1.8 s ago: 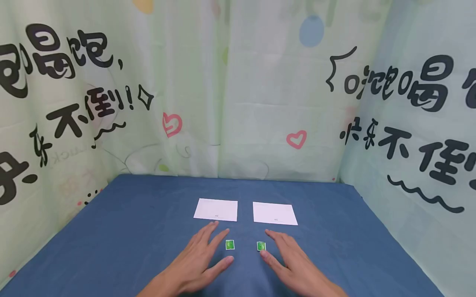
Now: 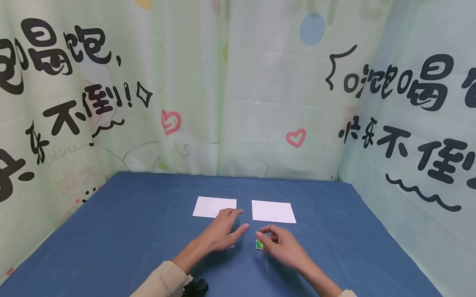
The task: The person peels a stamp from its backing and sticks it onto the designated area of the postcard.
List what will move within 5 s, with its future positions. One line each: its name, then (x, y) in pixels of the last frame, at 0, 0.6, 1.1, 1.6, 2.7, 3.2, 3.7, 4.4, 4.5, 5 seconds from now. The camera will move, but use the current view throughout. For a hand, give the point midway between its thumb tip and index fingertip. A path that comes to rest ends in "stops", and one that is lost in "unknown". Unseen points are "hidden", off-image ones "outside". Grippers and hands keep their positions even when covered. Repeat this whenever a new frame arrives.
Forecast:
green postage stamp: (260, 245) (260, 245) (261, 243) (260, 244) (260, 245) (259, 246) (260, 242) (259, 230) (259, 229) (259, 221)
left hand: (252, 216) (258, 217) (260, 214) (262, 214) (263, 217) (263, 218) (262, 218) (263, 214) (262, 213) (258, 212)
right hand: (262, 232) (261, 237) (261, 241) (263, 243) (265, 244) (267, 246) (271, 242) (268, 232) (267, 230) (268, 222)

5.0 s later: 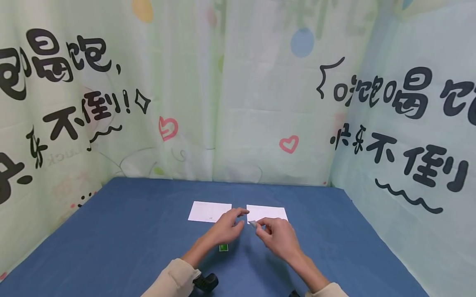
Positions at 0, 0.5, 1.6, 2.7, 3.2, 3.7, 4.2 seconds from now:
green postage stamp: (253, 224) (252, 216) (246, 204) (244, 205) (244, 205) (244, 205) (242, 200)
left hand: (253, 215) (252, 211) (248, 206) (249, 206) (251, 205) (250, 206) (246, 202)
right hand: (262, 225) (260, 217) (255, 205) (250, 207) (250, 207) (253, 205) (258, 202)

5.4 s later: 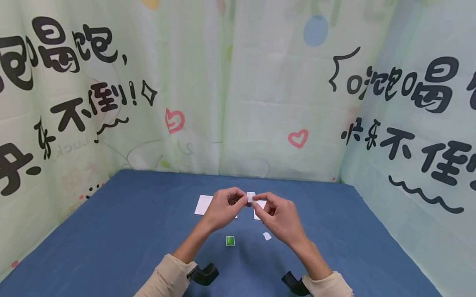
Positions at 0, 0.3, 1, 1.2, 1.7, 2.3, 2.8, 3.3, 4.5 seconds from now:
green postage stamp: (251, 197) (250, 199) (253, 204) (253, 204) (264, 201) (281, 196) (287, 204) (288, 207) (291, 208)
left hand: (255, 199) (256, 200) (259, 204) (259, 205) (256, 207) (255, 207) (263, 206) stops
right hand: (259, 203) (258, 204) (260, 206) (262, 206) (271, 202) (289, 196) (295, 202) (296, 207) (299, 208)

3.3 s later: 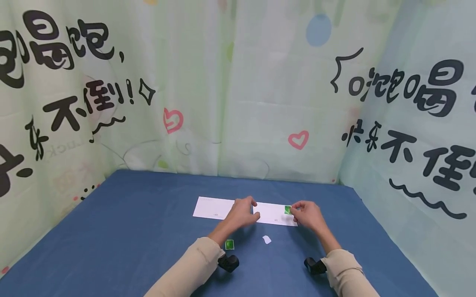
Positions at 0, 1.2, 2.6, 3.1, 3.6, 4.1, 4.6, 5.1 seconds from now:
right hand: (296, 209) (298, 210) (297, 209) (296, 204) (290, 207) (287, 212) (287, 215) (288, 216)

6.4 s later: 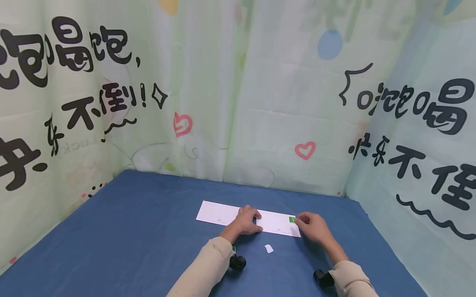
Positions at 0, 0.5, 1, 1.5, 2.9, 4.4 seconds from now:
left hand: (267, 222) (269, 224) (271, 225) (263, 226) (219, 219) (211, 222)
right hand: (301, 217) (301, 219) (289, 225) (275, 233) (240, 242) (237, 255)

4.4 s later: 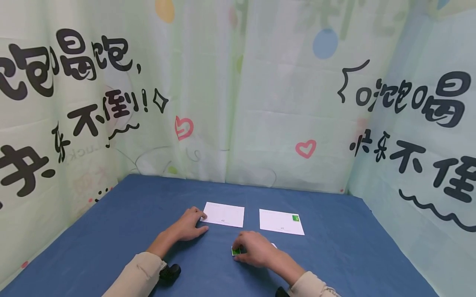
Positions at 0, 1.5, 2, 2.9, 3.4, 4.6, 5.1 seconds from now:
green postage stamp: (236, 251) (236, 248) (241, 244) (247, 244) (248, 246) (245, 249) (246, 250)
left hand: (214, 222) (218, 224) (238, 229) (250, 243) (250, 244) (251, 247) (253, 249)
right hand: (240, 254) (244, 247) (245, 243) (256, 240) (257, 240) (254, 248) (254, 249)

